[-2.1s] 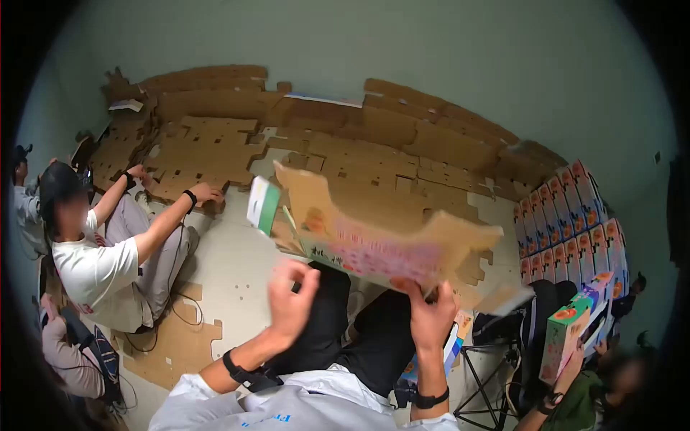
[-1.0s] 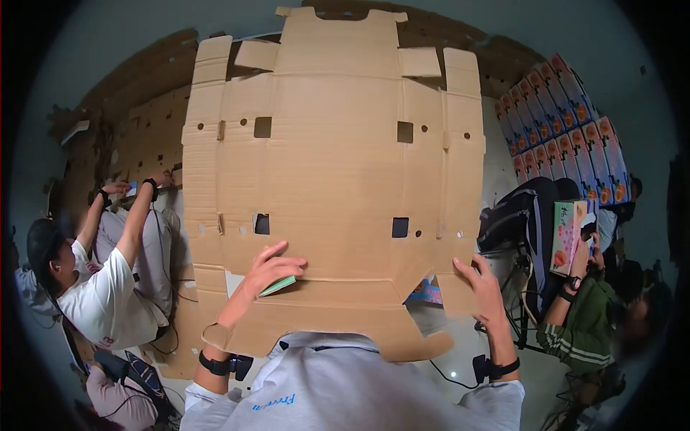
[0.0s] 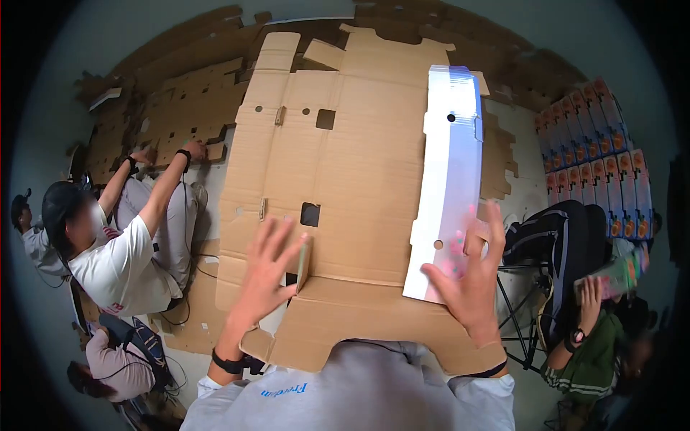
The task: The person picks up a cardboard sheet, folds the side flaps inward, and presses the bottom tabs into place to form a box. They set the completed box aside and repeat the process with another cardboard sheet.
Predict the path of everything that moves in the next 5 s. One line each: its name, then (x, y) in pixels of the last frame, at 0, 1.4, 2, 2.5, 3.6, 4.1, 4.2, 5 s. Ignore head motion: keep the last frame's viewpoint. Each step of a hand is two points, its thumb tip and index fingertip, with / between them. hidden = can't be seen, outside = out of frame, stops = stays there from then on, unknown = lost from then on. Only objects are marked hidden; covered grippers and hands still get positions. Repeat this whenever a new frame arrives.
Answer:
printed cardboard peach box: (367, 183) (382, 183) (403, 189) (415, 191) (422, 194) (422, 196) (426, 213) (405, 233)
left hand: (300, 271)/(306, 239) (326, 306)/(332, 291) (324, 320)/(345, 289) (358, 310)/(315, 257) (327, 267)/(312, 237) (335, 261)/(309, 230) (331, 285)/(307, 250) (370, 323)/(361, 317)
right hand: (440, 257)/(470, 213) (433, 267)/(463, 224) (437, 266)/(468, 222) (479, 256)/(477, 231) (482, 271)/(478, 251) (475, 270)/(476, 246) (460, 292)/(462, 270) (402, 317)/(406, 315)

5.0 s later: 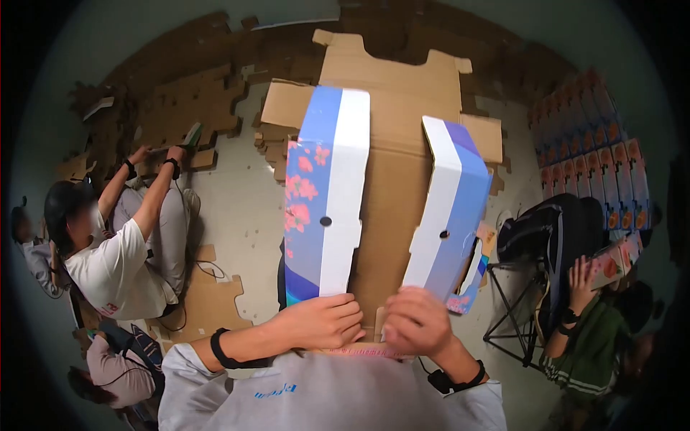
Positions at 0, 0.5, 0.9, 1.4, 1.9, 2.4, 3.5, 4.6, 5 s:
printed cardboard peach box: (388, 232) (390, 224) (392, 226) (391, 223) (381, 238) (381, 237) (386, 243) (477, 268) (481, 264)
left hand: (356, 324)/(347, 319) (362, 166)/(340, 151) (259, 113)/(259, 108) (292, 104)/(304, 90) (306, 140)/(328, 116) (310, 137)/(330, 126) (335, 268)/(329, 225) (324, 234)/(330, 227) (314, 228)/(320, 221)
right hand: (388, 317)/(392, 316) (432, 177)/(446, 171) (517, 146)/(513, 137) (503, 131)/(473, 131) (485, 170)/(478, 149) (482, 174)/(472, 163) (409, 278)/(426, 249) (474, 258)/(504, 240) (454, 259)/(478, 240)

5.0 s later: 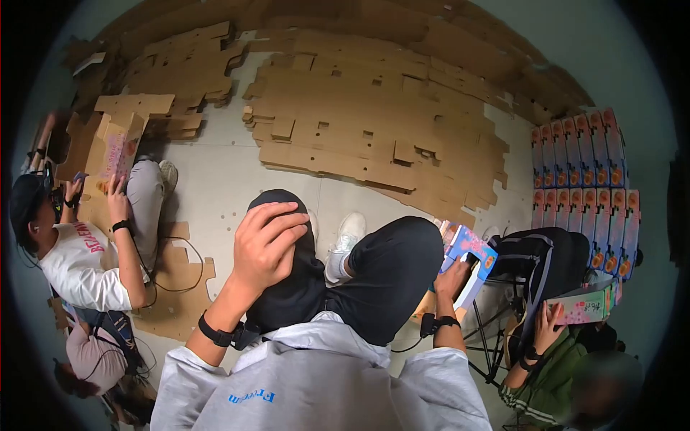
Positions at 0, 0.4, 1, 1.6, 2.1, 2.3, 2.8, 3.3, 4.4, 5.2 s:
printed cardboard peach box: (459, 275) (460, 265) (484, 289) stops
printed cardboard peach box: (372, 129) (372, 129) (372, 129) (373, 122) (369, 111) (351, 152) (339, 174) (352, 189) (362, 175) (357, 182)
left hand: (291, 237)/(299, 231) (258, 166)/(265, 164) (271, 155)/(259, 148) (278, 146)/(276, 147) (425, 192)/(391, 234) (494, 301)/(459, 337) (327, 258)/(326, 262) (278, 318)/(290, 276) (297, 289)/(317, 276) (203, 247)/(205, 235)
right hand: (434, 270)/(462, 255) (456, 249)/(458, 245) (459, 234)/(455, 231) (451, 239)/(447, 232) (389, 243)/(391, 228) (343, 230)/(393, 197) (413, 236)/(427, 223) (401, 341)/(406, 328) (470, 338)/(482, 322) (422, 299)/(491, 252)

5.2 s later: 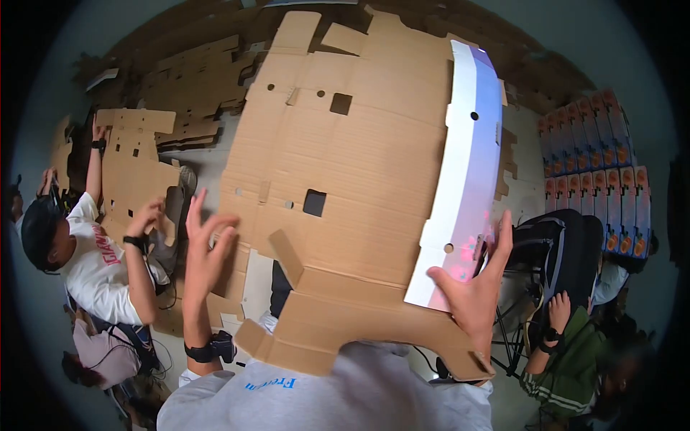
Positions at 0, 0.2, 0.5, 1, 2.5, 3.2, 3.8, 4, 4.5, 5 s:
printed cardboard peach box: (372, 172) (372, 173) (378, 177) (391, 180) (414, 172) (443, 186) (441, 180) (439, 177) (425, 169) (418, 165)
left hand: (229, 230)/(230, 219) (210, 241)/(220, 231) (220, 283)/(219, 231) (331, 306)/(357, 298) (333, 297)/(287, 220) (330, 300)/(308, 230) (334, 301)/(311, 227) (329, 302)/(303, 221) (324, 288)/(295, 209) (281, 243)/(308, 214)
right hand: (438, 267)/(500, 215) (431, 270)/(482, 217) (433, 272)/(483, 220) (414, 277)/(465, 225) (485, 272)/(466, 257) (494, 295)/(471, 299) (502, 281)/(470, 301) (498, 282)/(468, 298) (483, 254)/(460, 283) (466, 243)/(463, 261)

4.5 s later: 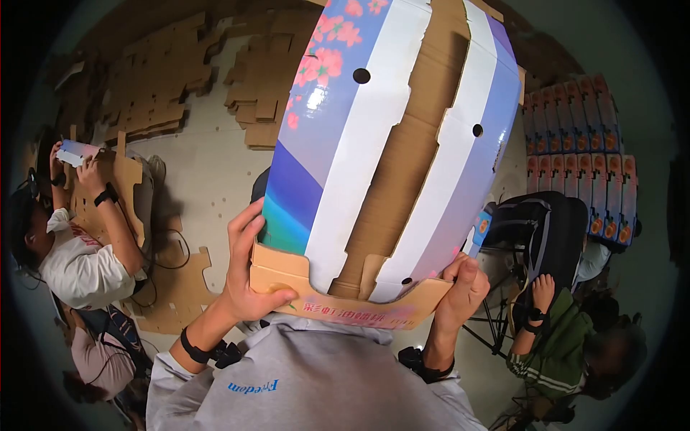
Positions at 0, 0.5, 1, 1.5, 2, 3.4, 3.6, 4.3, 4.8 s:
printed cardboard peach box: (410, 162) (401, 158) (407, 167) (407, 172) (403, 170) (396, 127) (401, 140) (392, 161) (391, 177)
left hand: (299, 299)/(259, 215) (246, 258)/(273, 220) (269, 239)/(267, 195) (274, 245)/(270, 195) (234, 230)/(239, 210) (296, 199)/(289, 170) (300, 216)/(294, 190) (310, 241)/(299, 231) (304, 242)/(292, 211)
right hand: (473, 258)/(447, 285) (454, 242)/(450, 260) (465, 251)/(454, 267) (466, 252)/(455, 266) (455, 254)/(448, 268) (438, 198)/(434, 211) (441, 207)/(437, 221) (434, 223)/(437, 240) (422, 262)/(417, 260)

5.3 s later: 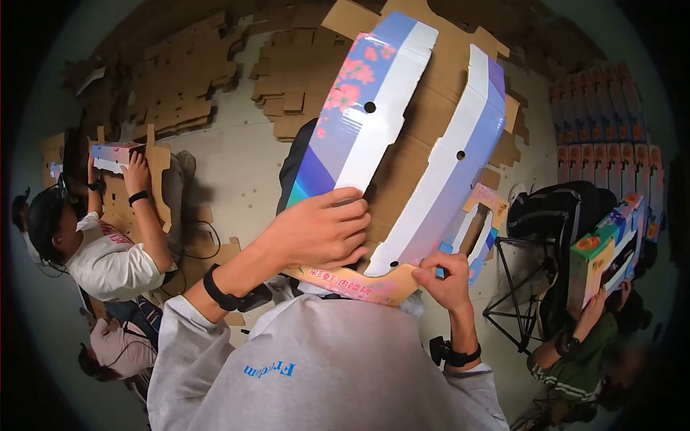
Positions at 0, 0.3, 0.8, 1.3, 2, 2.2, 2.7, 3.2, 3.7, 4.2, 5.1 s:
printed cardboard peach box: (410, 167) (375, 164) (382, 160) (385, 161) (382, 164) (384, 162) (383, 165) (387, 170) (392, 167) (390, 171) (385, 172)
left hand: (362, 241)/(345, 232) (355, 228)/(335, 235) (379, 246)/(368, 219) (380, 245)/(376, 210) (375, 244)/(374, 209) (378, 242)/(374, 210) (380, 250)/(377, 214) (383, 252)/(382, 216) (385, 249)/(385, 217) (384, 259)/(389, 223) (380, 88)/(374, 56)
right hand: (412, 272)/(418, 270) (403, 281)/(421, 281) (428, 256)/(428, 268) (419, 255)/(421, 240) (414, 251)/(424, 233) (427, 253)/(430, 246) (419, 280)/(427, 260) (422, 275)/(429, 259) (425, 264)/(431, 263) (446, 233)/(456, 231) (417, 90)/(446, 67)

